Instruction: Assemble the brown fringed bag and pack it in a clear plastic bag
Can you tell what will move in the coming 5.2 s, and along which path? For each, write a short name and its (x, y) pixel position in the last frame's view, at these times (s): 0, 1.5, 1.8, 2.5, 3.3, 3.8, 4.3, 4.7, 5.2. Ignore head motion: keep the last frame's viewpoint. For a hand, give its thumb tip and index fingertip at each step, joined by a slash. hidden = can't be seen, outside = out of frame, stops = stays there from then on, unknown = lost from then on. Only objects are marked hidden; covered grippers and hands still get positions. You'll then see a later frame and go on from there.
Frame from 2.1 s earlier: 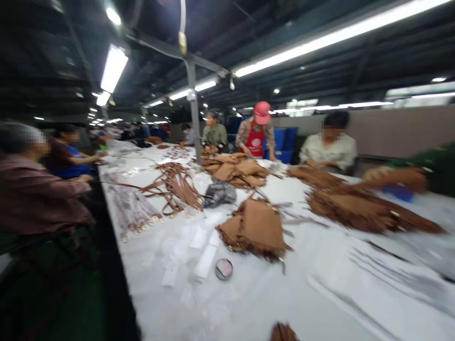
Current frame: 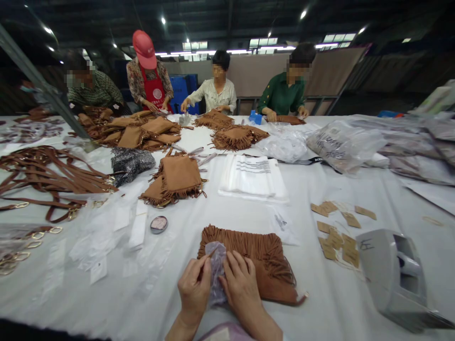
brown fringed bag: (249, 265) (242, 266) (241, 265) (244, 252) (250, 228) stops
small clear plastic packet: (216, 271) (225, 255) stops
left hand: (208, 262)/(211, 257) (200, 266)/(196, 247) (200, 266)/(195, 249) unknown
right hand: (220, 274)/(221, 260) (301, 283)/(303, 270) (298, 251)/(297, 244) (300, 225)/(302, 220) (294, 227)/(293, 219) (304, 223)/(300, 219) (274, 188)/(272, 192) (267, 184)/(267, 188) (269, 181)/(272, 182)

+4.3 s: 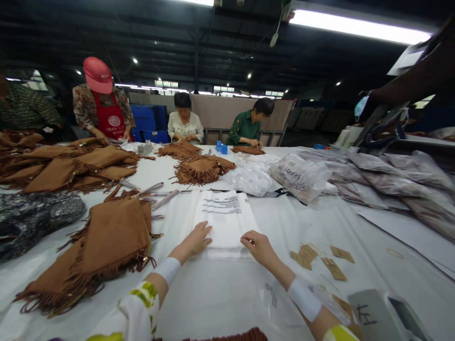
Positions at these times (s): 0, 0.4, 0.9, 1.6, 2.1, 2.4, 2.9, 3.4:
large clear printed plastic bag: (224, 222) (222, 219) (220, 218) (217, 233) (203, 248) (206, 271) (205, 303) (201, 316)
left hand: (210, 238)/(213, 227) (215, 240)/(211, 228) (197, 224)/(204, 224) (172, 231)/(168, 228) unknown
right hand: (243, 239)/(241, 243) (235, 229)/(235, 234) (237, 224)/(240, 226) (268, 239)/(272, 243) (255, 300)/(265, 307) (259, 318)/(261, 333) outside outside

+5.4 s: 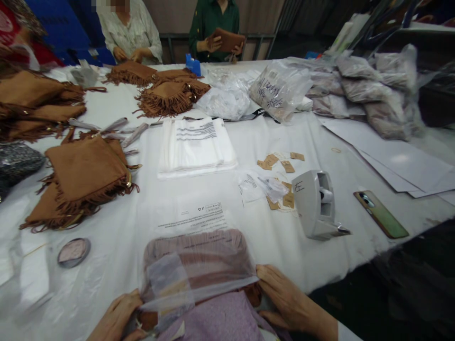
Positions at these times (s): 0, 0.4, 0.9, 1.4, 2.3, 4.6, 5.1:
brown fringed bag: (199, 277) (187, 255) (188, 255) (189, 267) (189, 270) (172, 237) (177, 224)
small clear plastic packet: (171, 287) (171, 287) (171, 287) (171, 287) (171, 287) (141, 241) (152, 236)
large clear printed plastic bag: (196, 254) (192, 235) (192, 236) (191, 245) (192, 259) (174, 259) (171, 254)
left hand: (139, 329)/(144, 304) (142, 288)/(140, 279) (154, 302)/(147, 278) (149, 302)/(145, 291) (145, 306)/(145, 312) (118, 311)/(130, 298) (115, 339)/(129, 333)

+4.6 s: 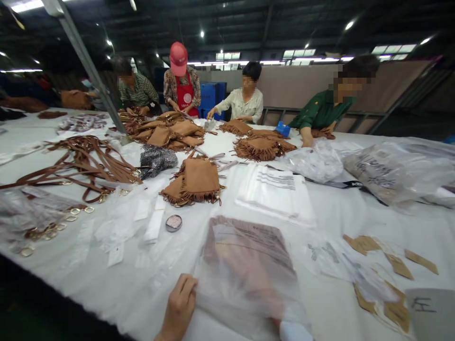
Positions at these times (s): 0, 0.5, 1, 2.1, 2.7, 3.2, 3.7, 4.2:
brown fringed bag: (245, 256) (249, 248) (256, 255) stops
small clear plastic packet: (223, 242) (227, 245) (233, 252) stops
left hand: (189, 285)/(199, 283) (183, 305)/(189, 310) (202, 288)/(201, 295) outside/(279, 306) (233, 318)/(238, 324) (227, 298)/(242, 289) (184, 305)/(206, 298) (190, 284)/(212, 288)
right hand: (236, 260)/(224, 251) (229, 272)/(222, 251) outside outside (255, 308)/(239, 284) (249, 314)/(245, 289) outside/(276, 340) (305, 337)/(284, 319)

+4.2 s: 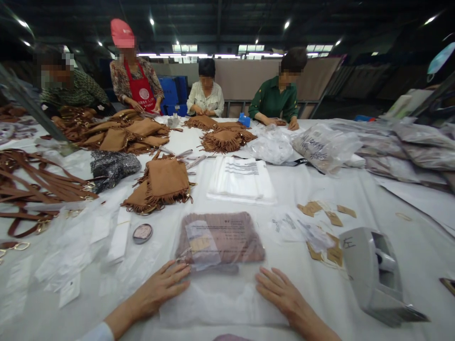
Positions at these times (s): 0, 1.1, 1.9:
large clear printed plastic bag: (220, 265) (223, 267) (240, 280)
left hand: (167, 290)/(190, 287) (170, 266)/(173, 269) (189, 290)/(186, 296)
right hand: (275, 298)/(257, 290) (272, 274)/(271, 288) (300, 282)/(296, 281)

